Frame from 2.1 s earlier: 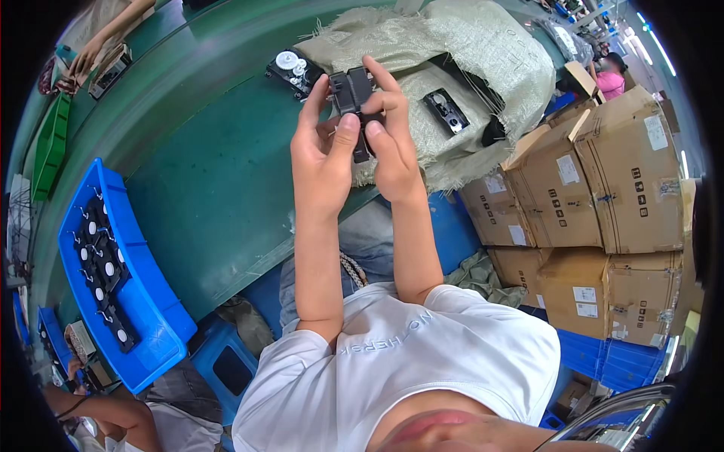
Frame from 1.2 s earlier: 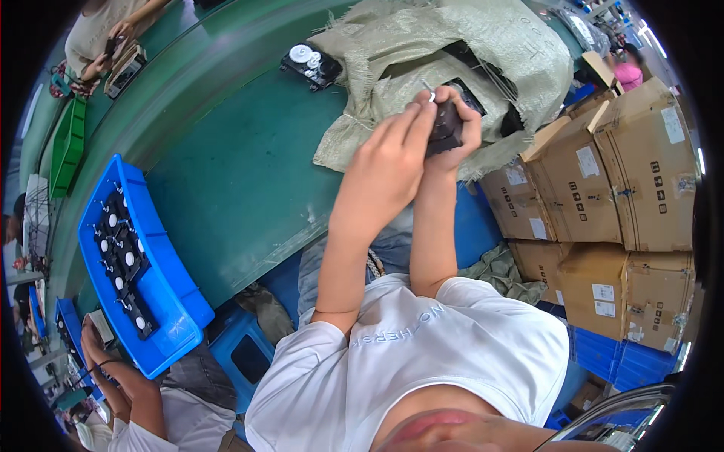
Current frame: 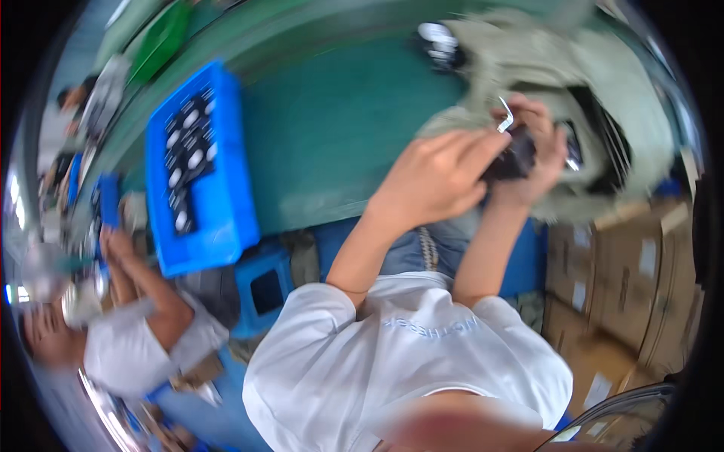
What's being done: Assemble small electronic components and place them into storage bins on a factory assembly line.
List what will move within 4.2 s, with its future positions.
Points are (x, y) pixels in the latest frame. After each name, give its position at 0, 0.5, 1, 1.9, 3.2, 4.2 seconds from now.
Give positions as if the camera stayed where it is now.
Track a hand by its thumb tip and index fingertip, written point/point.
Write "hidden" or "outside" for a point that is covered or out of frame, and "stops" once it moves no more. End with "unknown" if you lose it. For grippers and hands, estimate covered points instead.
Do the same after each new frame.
black gearbox with metal crank: (511, 154) (184, 202) (190, 204) (200, 208) stops
black plastic cover: (569, 145) (569, 145) (569, 145) (569, 145) (569, 145) (533, 105)
left hand: (468, 177)/(494, 133) (207, 212)/(182, 195) (221, 163)/(214, 136) (188, 173)/(181, 150) outside outside
right hand: (550, 127)/(524, 109) (485, 110)/(465, 107) (485, 112)/(471, 109) (495, 112)/(483, 110) (560, 184)/(587, 161) (567, 105)/(556, 72)

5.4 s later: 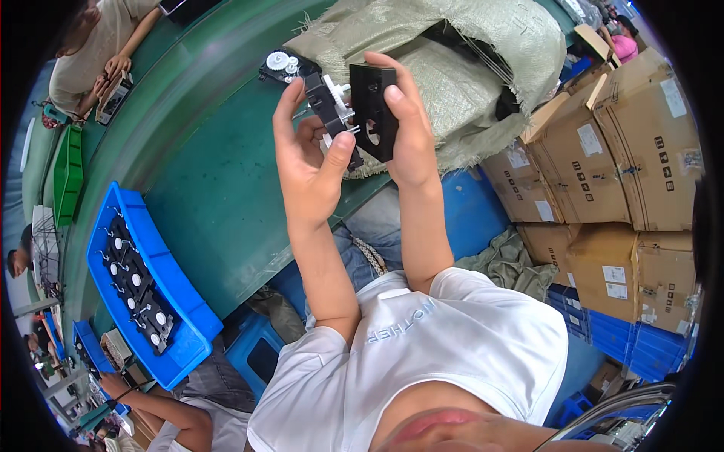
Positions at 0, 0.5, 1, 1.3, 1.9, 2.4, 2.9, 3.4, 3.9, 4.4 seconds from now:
black gearbox with metal crank: (165, 320) (165, 320) (165, 320) (165, 320) (165, 320) (165, 320) (165, 320) (169, 327) (173, 334) (177, 340)
black base with white gears: (329, 115) (337, 118) (344, 111) (346, 114) (338, 110) (380, 126) (302, 194) (167, 307) (178, 305) (195, 327)
black plastic cover: (373, 110) (366, 112) (367, 111) (367, 112) (353, 116) (389, 129) (317, 189) (172, 310) (181, 307) (199, 330)
black gearbox with metal crank: (154, 337) (154, 337) (154, 337) (154, 337) (154, 337) (154, 337) (154, 337) (158, 344) (163, 352) (168, 360)
black gearbox with metal crank: (135, 282) (135, 282) (135, 282) (135, 282) (135, 282) (135, 282) (135, 282) (135, 282) (135, 282) (148, 300)
black gearbox with metal crank: (148, 263) (148, 263) (148, 263) (148, 263) (148, 263) (148, 263) (148, 263) (148, 263) (148, 263) (163, 287)
left hand: (351, 135)/(300, 84) (353, 134)/(308, 87) (356, 130)/(317, 86) (354, 128)/(321, 88) (358, 136)/(329, 93) (377, 158)/(378, 104) (311, 228)/(283, 170) (162, 300)/(152, 299) (149, 289)/(137, 289) (164, 315)/(155, 301)
right hand: (390, 91)/(368, 59) (372, 95)/(354, 65) (375, 92)/(353, 66) (375, 94)/(353, 67) (357, 103)/(352, 71) (404, 89)/(379, 97) (328, 117)/(290, 135) (298, 145)/(277, 158) (230, 277)/(215, 270) (207, 342)/(183, 321)

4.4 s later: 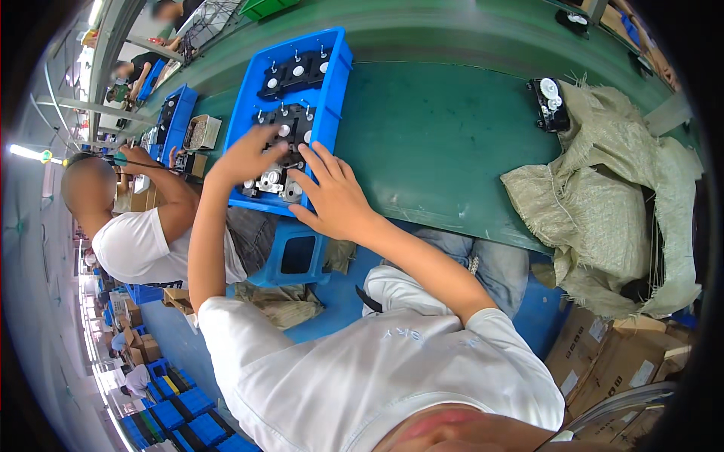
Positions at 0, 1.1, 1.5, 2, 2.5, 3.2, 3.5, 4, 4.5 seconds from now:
black base with white gears: (572, 21) (572, 21) (572, 21) (572, 21) (599, 7) (623, 33) (565, 102) (558, 173) (545, 184)
black plastic cover: hidden hidden hidden hidden hidden hidden (624, 234) (617, 256) (571, 204)
black gearbox with metal crank: (297, 70) (294, 88) stops
black gearbox with metal crank: (322, 68) (310, 86) hidden hidden hidden hidden hidden hidden hidden
left hand: (281, 152)/(282, 135) (310, 81)/(305, 63) (314, 40)/(313, 25) (504, 21)/(505, 24) outside/(480, 2) outside/(497, 1) (512, 42)/(526, 59) (554, 116)/(561, 138) (547, 126)/(546, 152)
right hand: (297, 204)/(296, 172) (298, 206)/(300, 179) (350, 218)/(344, 187) (599, 266)/(602, 253) (627, 249)/(636, 241) (653, 249)/(660, 253) (632, 246)/(650, 243) (623, 253)/(631, 226) (588, 196)/(582, 154)

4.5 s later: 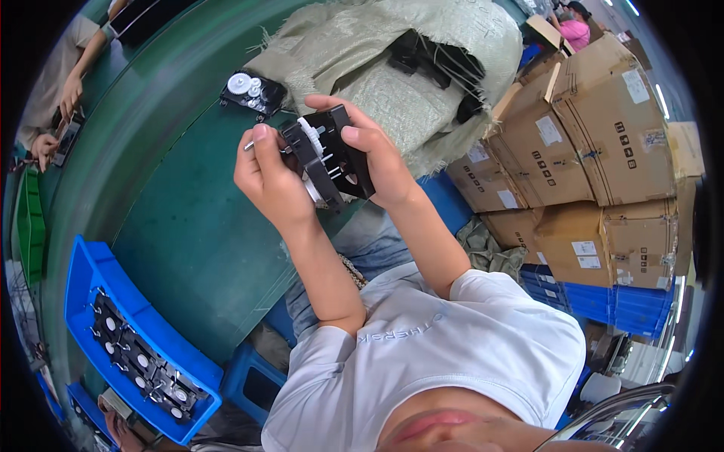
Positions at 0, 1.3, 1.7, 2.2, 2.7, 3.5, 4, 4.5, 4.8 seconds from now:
black base with white gears: (311, 162) (343, 162) (321, 163) (149, 331) (67, 322) hidden hidden (82, 317) (82, 317)
black plastic cover: (345, 150) (360, 147) (337, 154) (169, 313) (74, 322) hidden hidden (85, 321) (85, 321)
black base with white gears: outside outside outside outside outside outside (162, 27) (127, 40) (159, 37)
left hand: (257, 129)/(281, 146) (301, 122)/(314, 132) (290, 125)/(306, 120) (188, 312)/(133, 273) (68, 318)/(57, 305) (63, 185)/(66, 177) (112, 82)/(121, 82) (96, 90)/(107, 85) (131, 58)/(148, 41)
right hand: (349, 130)/(311, 102) (360, 131)/(326, 103) (343, 139)/(316, 103) (211, 312)/(177, 240) (234, 266)/(213, 260) (242, 252)/(226, 250) (423, 123)/(420, 109) (403, 78)/(409, 72) (408, 75)/(416, 72)

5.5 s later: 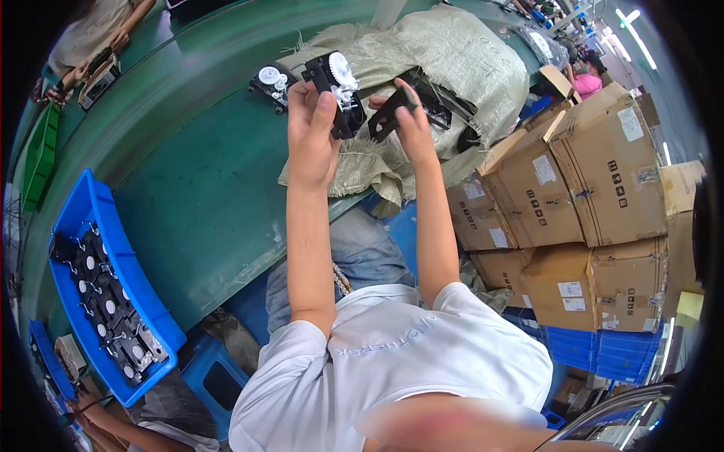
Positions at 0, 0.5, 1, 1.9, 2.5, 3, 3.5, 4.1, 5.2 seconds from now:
black base with white gears: (335, 93) (357, 112) (366, 116) (358, 114) (372, 118) (232, 180) (56, 214) (66, 236) hidden
black plastic cover: (391, 114) (389, 114) (389, 118) (375, 121) (377, 125) (241, 192) (60, 219) (70, 242) hidden
black base with white gears: hidden hidden hidden (230, 9) (230, 9) (230, 9) (230, 9) (230, 9) outside
left hand: (324, 96)/(320, 81) (361, 112)/(332, 83) (370, 119)/(341, 85) (360, 133)/(339, 104) (344, 160)/(343, 123) (238, 224)/(207, 167) (56, 228)/(41, 214) (64, 249)/(54, 229) (208, 31)/(211, 33)
right hand: (395, 109)/(392, 83) (402, 87)/(383, 69) (395, 89)/(372, 81) (375, 96)/(354, 83) (397, 105)/(372, 99) (273, 158)/(241, 148) (222, 224)/(203, 224) (222, 214)/(211, 218) (453, 178)/(448, 173)

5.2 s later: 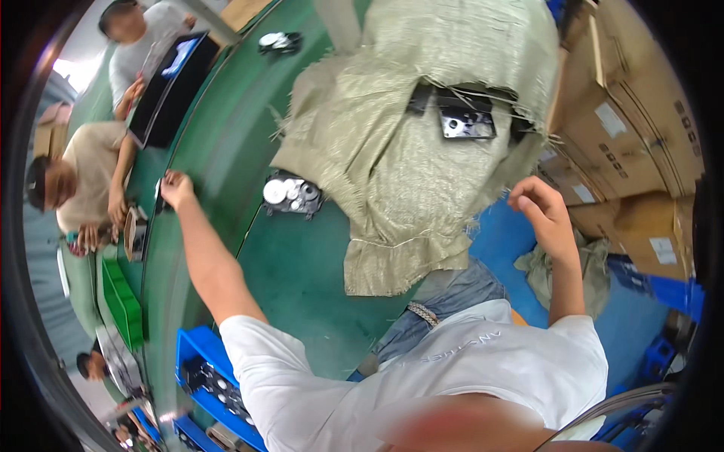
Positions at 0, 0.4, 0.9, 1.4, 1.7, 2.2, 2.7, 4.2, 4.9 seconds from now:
black base with white gears: (162, 194) (194, 187) (279, 409) (307, 393) (329, 388) (333, 397) (335, 392) (319, 375) (176, 381)
black plastic cover: (466, 119) (465, 117) (446, 125) (340, 237) (325, 262) (323, 266) (326, 276) (328, 332) (174, 352)
left hand: (191, 152)/(196, 150) (201, 158)/(208, 164) (211, 229)/(230, 249) (235, 334)/(260, 310) (252, 317)/(276, 304) (255, 313)/(281, 298) (256, 305)/(282, 287) (344, 343)/(301, 340) (176, 367)/(157, 357)
right hand: (518, 206)/(511, 202) (484, 135)/(479, 122) (459, 121)/(452, 117) (345, 249)/(324, 217) (339, 263)/(309, 245) (333, 270)/(307, 247) (337, 270)/(308, 253) (302, 298)/(293, 298) (296, 340)/(274, 332)

